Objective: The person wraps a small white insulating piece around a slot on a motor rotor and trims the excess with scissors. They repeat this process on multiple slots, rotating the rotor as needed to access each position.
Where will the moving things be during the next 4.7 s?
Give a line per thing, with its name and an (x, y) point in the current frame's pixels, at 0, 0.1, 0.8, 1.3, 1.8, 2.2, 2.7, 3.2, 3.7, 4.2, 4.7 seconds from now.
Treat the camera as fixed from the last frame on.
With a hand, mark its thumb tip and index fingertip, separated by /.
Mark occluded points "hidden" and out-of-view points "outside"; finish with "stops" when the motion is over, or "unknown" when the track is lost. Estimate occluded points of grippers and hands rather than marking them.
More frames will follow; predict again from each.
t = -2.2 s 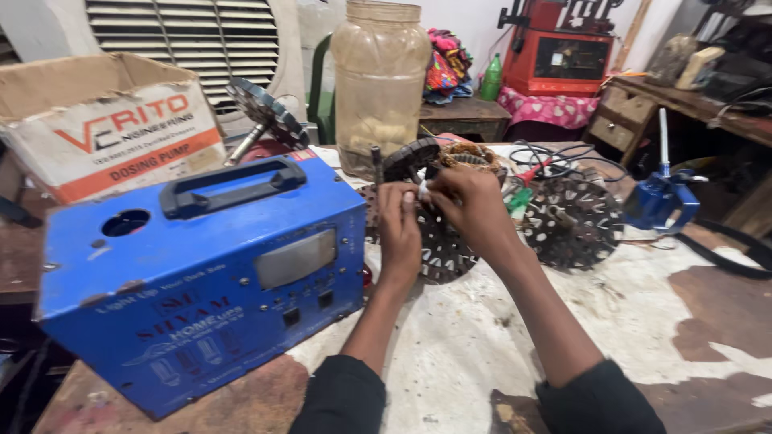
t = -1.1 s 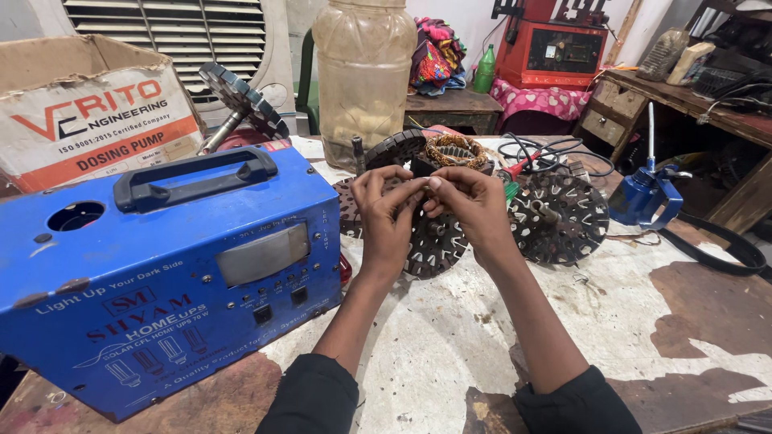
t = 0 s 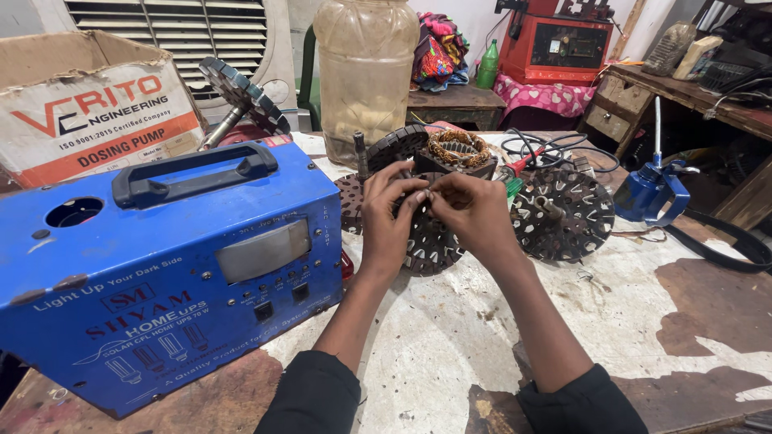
left hand: (421, 195)/(423, 185) (419, 195)/(420, 178) (410, 183)/(422, 177) (438, 189)/(414, 174) (425, 188)/(415, 187) (409, 177)/(409, 196) (413, 177)/(412, 200) (412, 178)/(418, 185) (437, 191)/(432, 188) (417, 180)/(425, 185) (412, 182)/(427, 193)
right hand: (433, 200)/(433, 189) (431, 201)/(433, 192) (432, 190)/(436, 183) (432, 201)/(436, 181) (494, 171)/(494, 159) (494, 228)/(480, 203) (488, 220)/(493, 197) (491, 227)/(487, 188) (475, 223)/(467, 199) (459, 240)/(465, 196) (456, 235)/(473, 189)

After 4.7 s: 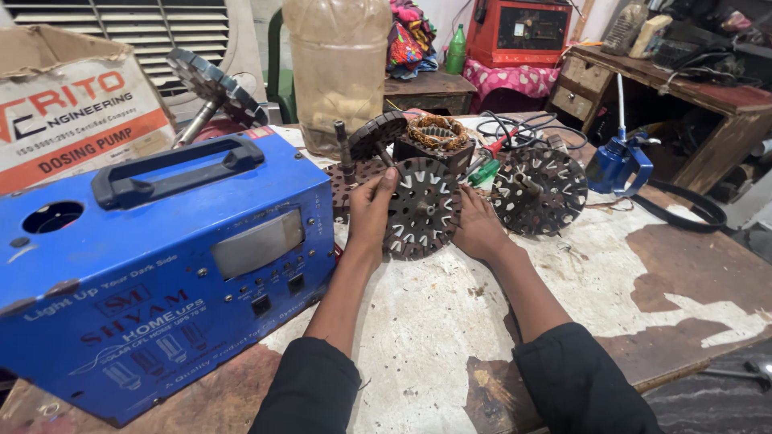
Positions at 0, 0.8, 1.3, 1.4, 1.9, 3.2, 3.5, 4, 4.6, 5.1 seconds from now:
dark slotted motor rotor: (420, 209) (423, 209) (427, 211) (428, 210) (443, 199) (450, 196) (451, 196) (447, 196) (443, 196) (436, 198)
left hand: (392, 170)/(408, 180) (386, 176)/(401, 188) (383, 172)/(394, 180) (386, 175)/(400, 178) (379, 186)/(388, 176) (408, 222)/(394, 193) (419, 226)/(397, 204) (417, 228)/(401, 198) (393, 224)/(397, 214) (386, 225)/(391, 209)
right hand: (438, 220)/(451, 173) (437, 224)/(431, 195) (468, 184)/(460, 170) (489, 166)/(471, 164) (439, 173)/(446, 146) (456, 173)/(470, 154) (455, 174)/(470, 153) (454, 175)/(470, 152) (448, 179)/(465, 150) (440, 184)/(458, 151)

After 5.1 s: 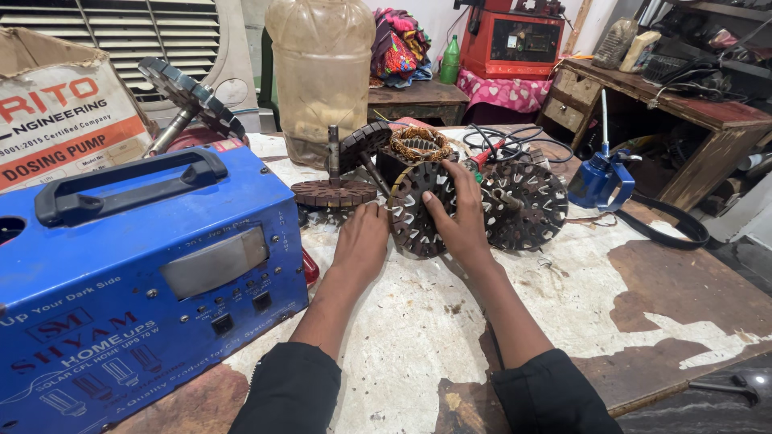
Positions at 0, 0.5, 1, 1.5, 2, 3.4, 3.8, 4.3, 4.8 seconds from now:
dark slotted motor rotor: (422, 209) (426, 207) (436, 198) (435, 187) (435, 186) (429, 203) (411, 213) (411, 217) (410, 222)
small white insulating piece: hidden hidden hidden hidden hidden (441, 182) (439, 180) (421, 186) (407, 192)
left hand: (372, 235)/(378, 219) (373, 236)/(375, 224) (383, 223)/(384, 239) (387, 225)/(386, 228) (378, 235)/(378, 219) (411, 210)/(401, 206) (391, 187)/(371, 201) (391, 203)/(414, 172) (407, 187)/(404, 184)
right hand: (427, 195)/(445, 162) (434, 194)/(451, 165) (440, 187)/(447, 174) (391, 253)/(397, 232) (401, 260)/(409, 246) (444, 188)/(447, 169) (447, 185)/(441, 163) (431, 192)/(427, 183) (418, 200)/(414, 191)

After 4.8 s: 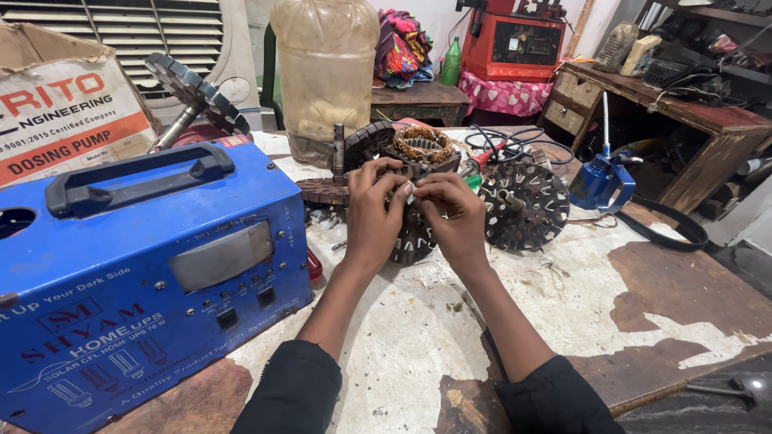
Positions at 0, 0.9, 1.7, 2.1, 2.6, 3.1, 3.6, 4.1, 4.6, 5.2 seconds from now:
dark slotted motor rotor: (411, 222) (407, 221) (408, 215) (411, 219) (413, 223) (405, 226) (402, 227) (398, 225) (399, 225) (386, 213)
left hand: (409, 187)/(406, 184) (411, 200)/(411, 187) (401, 185)/(394, 178) (417, 197)/(408, 178) (419, 208)/(406, 184) (401, 188)/(382, 178) (408, 194)/(393, 191) (387, 172)/(379, 190) (382, 171)/(378, 192) (348, 172)/(354, 184)
right hand: (420, 199)/(416, 190) (415, 204)/(420, 187) (434, 187)/(428, 183) (427, 183)/(432, 178) (426, 182)/(430, 187) (422, 184)/(435, 174) (440, 181)/(421, 189) (447, 217)/(444, 209) (423, 238)/(425, 207) (429, 267)/(432, 251)

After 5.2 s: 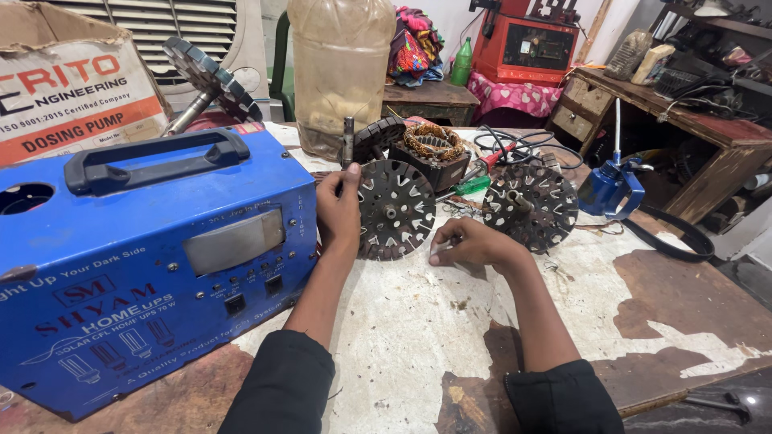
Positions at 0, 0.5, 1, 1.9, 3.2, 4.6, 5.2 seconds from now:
dark slotted motor rotor: (391, 210) (396, 211) (401, 216) (408, 224) (416, 223) (412, 223) (399, 222)
small white insulating piece: (433, 260) (429, 183) (425, 182) (414, 189) (420, 195) hidden hidden
left hand: (355, 166)/(360, 179) (373, 163)/(377, 160) (417, 198)/(416, 171) (405, 175)/(404, 180) (411, 185)/(413, 173) (408, 183)/(398, 178) (411, 189)/(392, 168)
right hand: (431, 266)/(435, 250) (435, 183)/(429, 174) (434, 181)/(433, 170) (410, 210)/(414, 175) (434, 189)/(437, 198) (458, 172)/(455, 172) (417, 203)/(416, 172)

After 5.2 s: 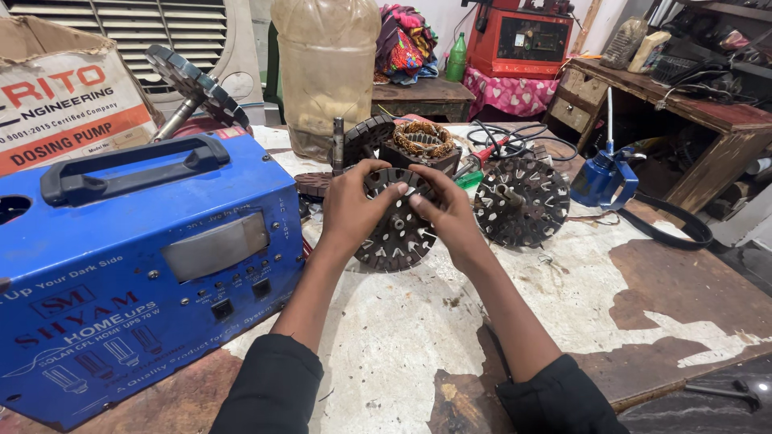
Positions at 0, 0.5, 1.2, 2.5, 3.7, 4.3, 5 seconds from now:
dark slotted motor rotor: (394, 221) (398, 219) (399, 219) (389, 210) (395, 210) (403, 206) (409, 211)
small white insulating piece: hidden hidden hidden (436, 261) (433, 183) (441, 179) (429, 189)
left hand: (405, 187)/(385, 167) (403, 187)/(383, 173) (398, 178)/(392, 165) (373, 171)/(364, 169) (367, 168)/(377, 166) (389, 193)/(382, 187) (390, 186)/(389, 173)
right hand: (412, 201)/(410, 170) (477, 210)/(468, 202) (456, 225)/(459, 206) (440, 268)/(437, 253) (439, 182)/(434, 171) (437, 187)/(442, 171) (437, 183)/(433, 182)

